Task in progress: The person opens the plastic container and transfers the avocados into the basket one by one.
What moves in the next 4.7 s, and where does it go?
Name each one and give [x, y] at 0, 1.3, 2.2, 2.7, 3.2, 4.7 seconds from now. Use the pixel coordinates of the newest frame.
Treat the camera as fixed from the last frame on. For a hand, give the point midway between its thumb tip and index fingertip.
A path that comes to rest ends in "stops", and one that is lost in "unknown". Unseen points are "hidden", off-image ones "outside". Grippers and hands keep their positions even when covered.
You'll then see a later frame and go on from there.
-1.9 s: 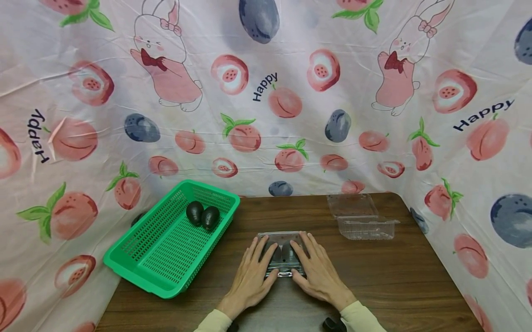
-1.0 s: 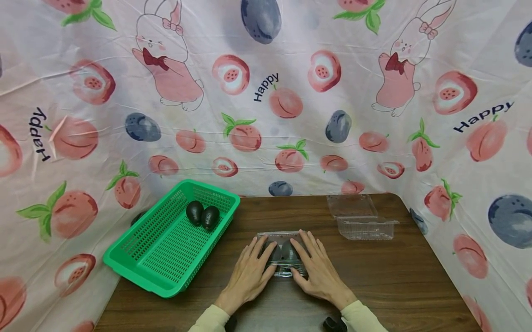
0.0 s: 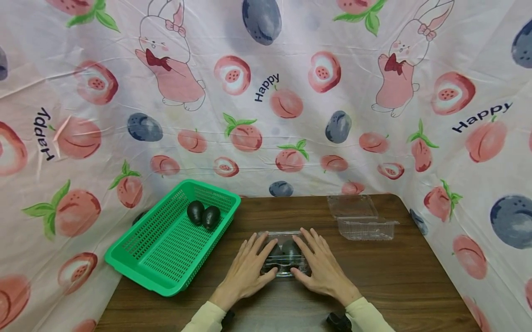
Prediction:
clear plastic clamshell container: [284, 253] [284, 250] [284, 245] [284, 242] [284, 239] [283, 235]
left hand: [267, 251] [259, 241] [260, 229] [260, 221] [262, 216] [265, 204]
right hand: [284, 251] [296, 241] [302, 248] [298, 250] [292, 252] [290, 254]

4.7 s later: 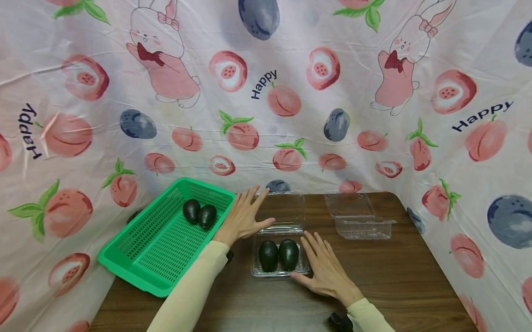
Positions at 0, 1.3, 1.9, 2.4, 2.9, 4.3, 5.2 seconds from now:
left hand: [262, 203] [263, 201] [263, 206] [265, 214] [266, 226] [270, 252] [271, 254]

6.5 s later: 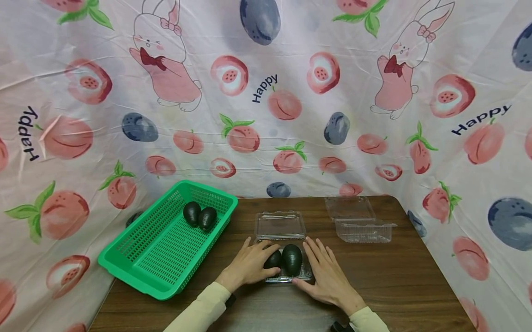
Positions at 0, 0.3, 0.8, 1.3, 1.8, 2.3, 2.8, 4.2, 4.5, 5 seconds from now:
dark green avocado: [273, 260] [272, 260] [272, 259] [271, 254] [270, 251] [265, 245] [257, 241] [209, 221] [203, 219] [194, 219]
left hand: [271, 256] [271, 257] [270, 257] [269, 250] [268, 247] [265, 242] [256, 236] [210, 218] [201, 218] [194, 217]

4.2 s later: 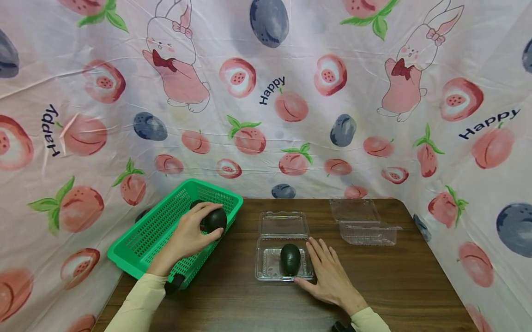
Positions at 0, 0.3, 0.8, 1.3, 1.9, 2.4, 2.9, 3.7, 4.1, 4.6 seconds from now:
dark green avocado: [214, 220] [208, 219] [199, 218] [196, 218] [197, 219] [198, 225] [199, 230] [200, 235] stops
left hand: [215, 218] [206, 217] [199, 216] [196, 216] [196, 217] [197, 224] [198, 229] [198, 234] stops

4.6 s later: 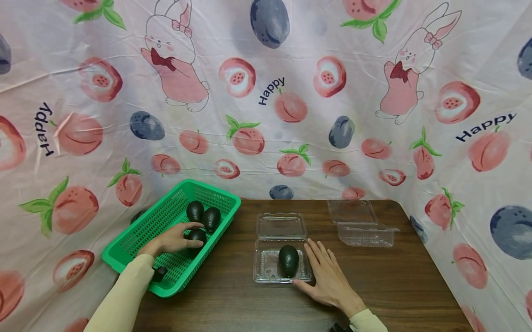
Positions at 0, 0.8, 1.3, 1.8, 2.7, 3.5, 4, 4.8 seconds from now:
left hand: [195, 235] [192, 228] [189, 220] [190, 210] [198, 207] [220, 210] [233, 219] unknown

